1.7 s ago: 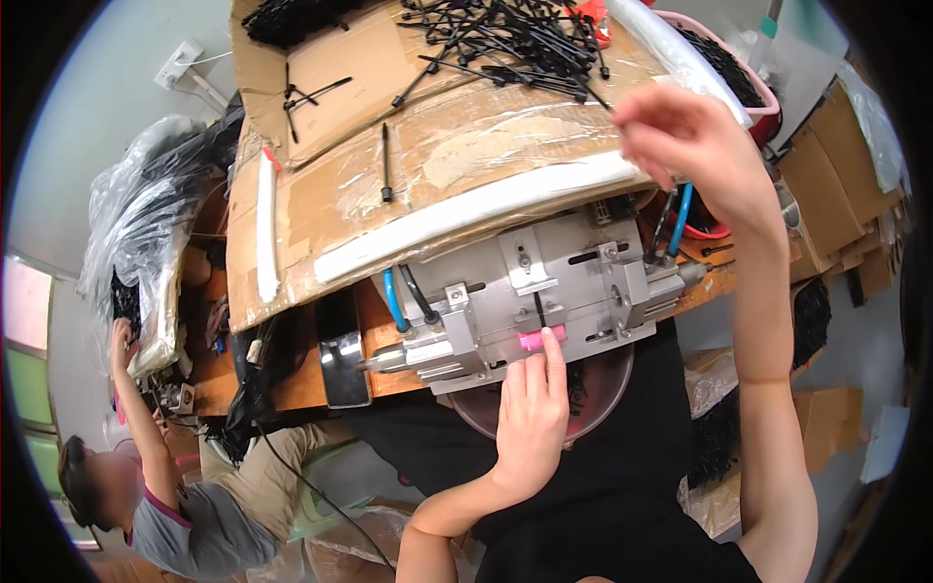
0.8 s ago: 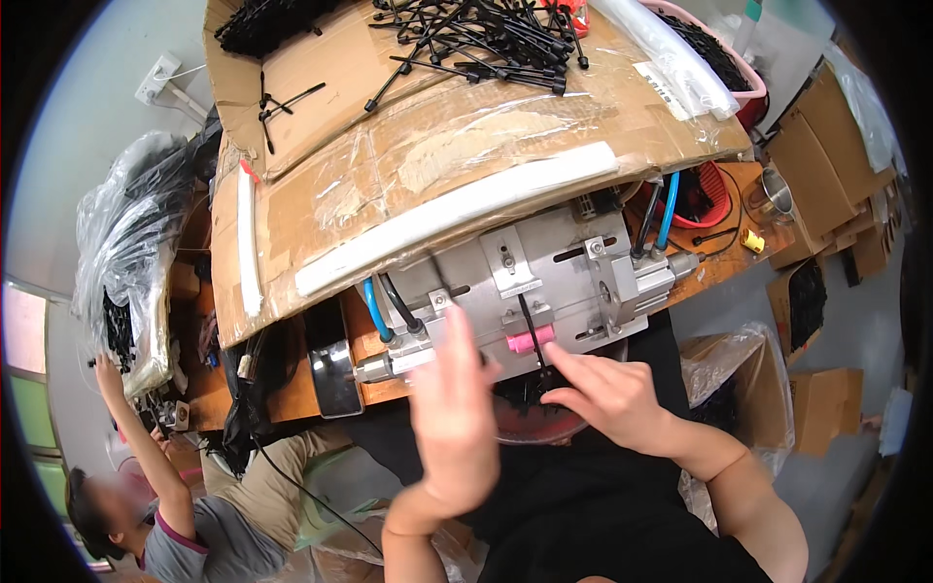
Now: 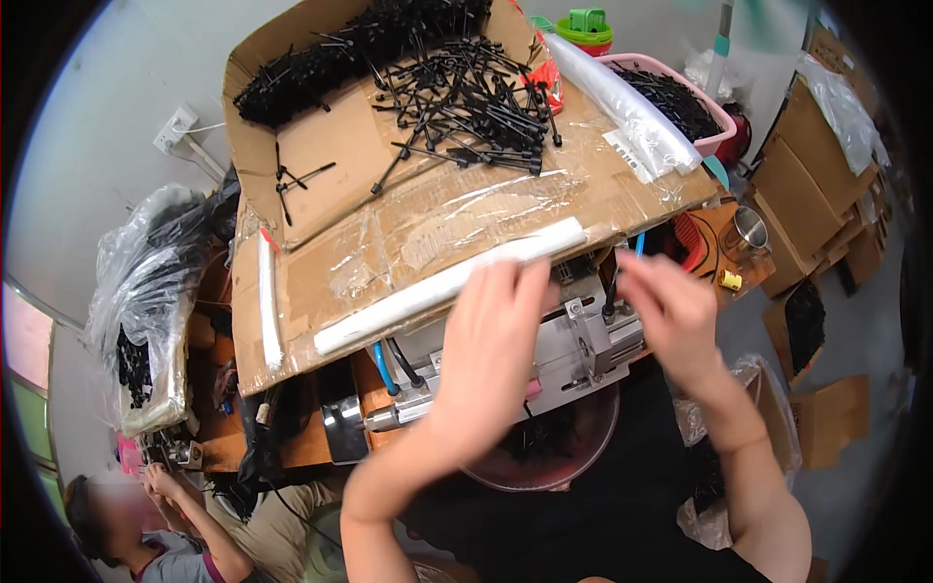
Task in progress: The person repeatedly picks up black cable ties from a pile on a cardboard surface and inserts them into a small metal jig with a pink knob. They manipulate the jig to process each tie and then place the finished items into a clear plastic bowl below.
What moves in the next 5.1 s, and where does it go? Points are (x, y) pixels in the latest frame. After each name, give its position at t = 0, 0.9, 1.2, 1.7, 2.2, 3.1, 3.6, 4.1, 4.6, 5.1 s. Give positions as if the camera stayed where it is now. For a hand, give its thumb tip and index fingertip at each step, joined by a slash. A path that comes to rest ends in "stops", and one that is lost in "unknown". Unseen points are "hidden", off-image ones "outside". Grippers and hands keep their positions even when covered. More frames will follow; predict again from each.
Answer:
black cable tie: hidden (362, 190) (460, 379) (518, 377) hidden hidden hidden hidden hidden hidden
black cable tie: hidden (445, 113) (591, 205) (625, 266) (521, 387) hidden hidden hidden hidden hidden
black cable tie: hidden (383, 225) (383, 225) (383, 225) (387, 221) (513, 377) hidden hidden hidden hidden
black cable tie: hidden (508, 199) (508, 199) (508, 199) (508, 199) (590, 252) (521, 387) (522, 406) hidden hidden
black cable tie: hidden hidden (426, 183) (426, 183) (426, 183) (426, 183) (441, 187) (486, 380) (509, 376) hidden
black cable tie: hidden hidden (494, 194) (494, 194) (494, 194) (494, 194) (494, 194) (488, 209) (564, 244) (518, 388)
left hand: (545, 299)/(540, 256) (359, 241)/(355, 221) (489, 438)/(470, 390) (524, 441)/(524, 386) (382, 268)/(384, 240) (528, 424)/(523, 370) (455, 204)/(438, 189) (506, 445)/(498, 390) (521, 438)/(523, 382) (439, 234)/(443, 199)
right hand: (618, 282)/(620, 254) (455, 119)/(448, 125) (615, 245)/(601, 228) (624, 350)/(624, 323) (533, 435)/(521, 393) (612, 314)/(607, 276) (534, 434)/(526, 395) (500, 212)/(499, 207) (591, 359)/(597, 332) (533, 433)/(523, 398)

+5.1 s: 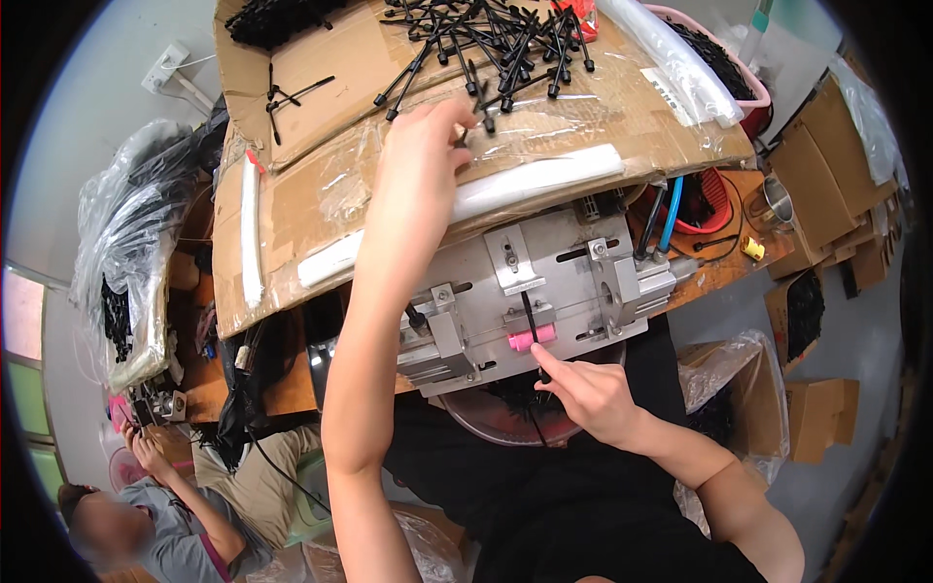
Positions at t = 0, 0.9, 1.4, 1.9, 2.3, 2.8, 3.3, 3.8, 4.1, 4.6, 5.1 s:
black cable tie: (475, 111) (532, 299) hidden hidden hidden hidden hidden hidden hidden hidden hidden
black cable tie: (401, 76) (401, 76) (372, 99) (355, 132) (424, 234) (531, 317) (543, 344) hidden hidden hidden hidden
black cable tie: hidden hidden (488, 115) (533, 30) (645, 118) (692, 165) (553, 335) (531, 325) (539, 334) hidden hidden
black cable tie: hidden hidden hidden (417, 169) (417, 169) (417, 169) (417, 169) (444, 197) (424, 267) (535, 318) hidden
black cable tie: hidden hidden hidden (523, 132) (523, 132) (523, 132) (523, 132) (523, 132) (509, 142) (660, 120) (535, 330)
left hand: (460, 152)/(468, 115) (531, 367)/(537, 300) (385, 151)/(385, 128) (367, 202)/(365, 182) (429, 315)/(428, 301) (532, 392)/(539, 330) (489, 199)/(460, 154) (456, 207)/(448, 189) (451, 341)/(456, 321) (535, 395)/(540, 333) (516, 396)/(506, 341)
right hand: (543, 383)/(538, 342) (621, 320)/(628, 275) (506, 123)/(485, 113) (537, 68)/(534, 71) (695, 126)/(645, 101) (734, 218)/(709, 190) (555, 392)/(555, 340) (545, 376)/(531, 337) (508, 145)/(510, 132) (678, 194)/(668, 162) (548, 389)/(540, 342)

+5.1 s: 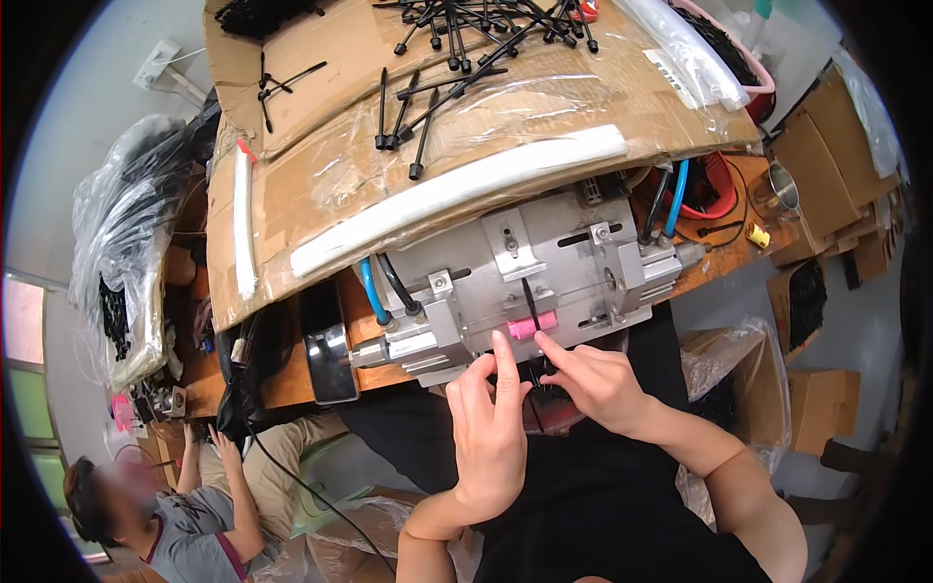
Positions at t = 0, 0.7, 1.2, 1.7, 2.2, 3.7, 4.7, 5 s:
black cable tie: (382, 106) (385, 108) (478, 296) (529, 301) (536, 318) hidden hidden hidden
black cable tie: (402, 109) (399, 124) (591, 16) (689, 104) (566, 317) hidden hidden hidden
black cable tie: (432, 111) (432, 111) (432, 111) (432, 111) (432, 111) (401, 194) (530, 300) hidden
black cable tie: (452, 82) (452, 82) (452, 82) (452, 82) (452, 82) (484, 47) (600, 304) (535, 320)
left hand: (516, 386)/(505, 330) (387, 157)/(385, 134) (496, 368)/(501, 336) (529, 377)/(536, 317) (527, 379)/(522, 316) (436, 196)/(399, 184) (530, 349)/(520, 283) (428, 169)/(425, 152)
right hand: (548, 378)/(539, 330) (426, 128)/(430, 116) (660, 32)/(616, 27) (746, 160)/(708, 126) (569, 373)/(567, 321) (492, 66)/(488, 52) (594, 361)/(598, 322) (549, 371)/(537, 327)

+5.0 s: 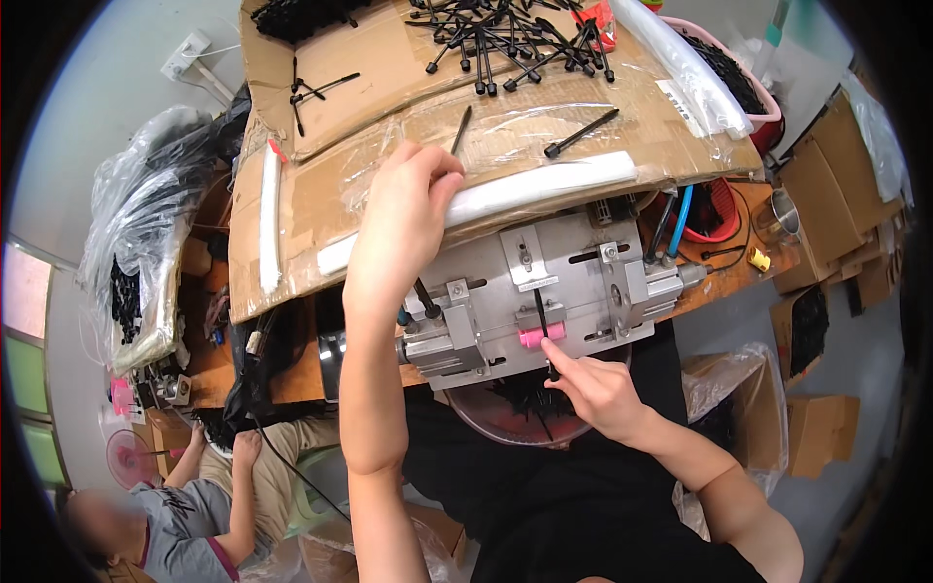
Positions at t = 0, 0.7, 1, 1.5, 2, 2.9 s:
black cable tie: (458, 140) (544, 315) (540, 317) hidden hidden hidden
black cable tie: (582, 133) (546, 123) (591, 232) (547, 324) hidden hidden
left hand: (455, 182)/(453, 166) (560, 377)/(552, 323) (553, 387)/(537, 327) (547, 408)/(527, 354) (466, 390)/(461, 390) (472, 346)/(480, 289)
right hand: (555, 381)/(546, 337) (542, 131)/(534, 113) (601, 326)/(590, 294) (555, 381)/(548, 335) (595, 390)/(602, 376) (633, 107)/(623, 82)

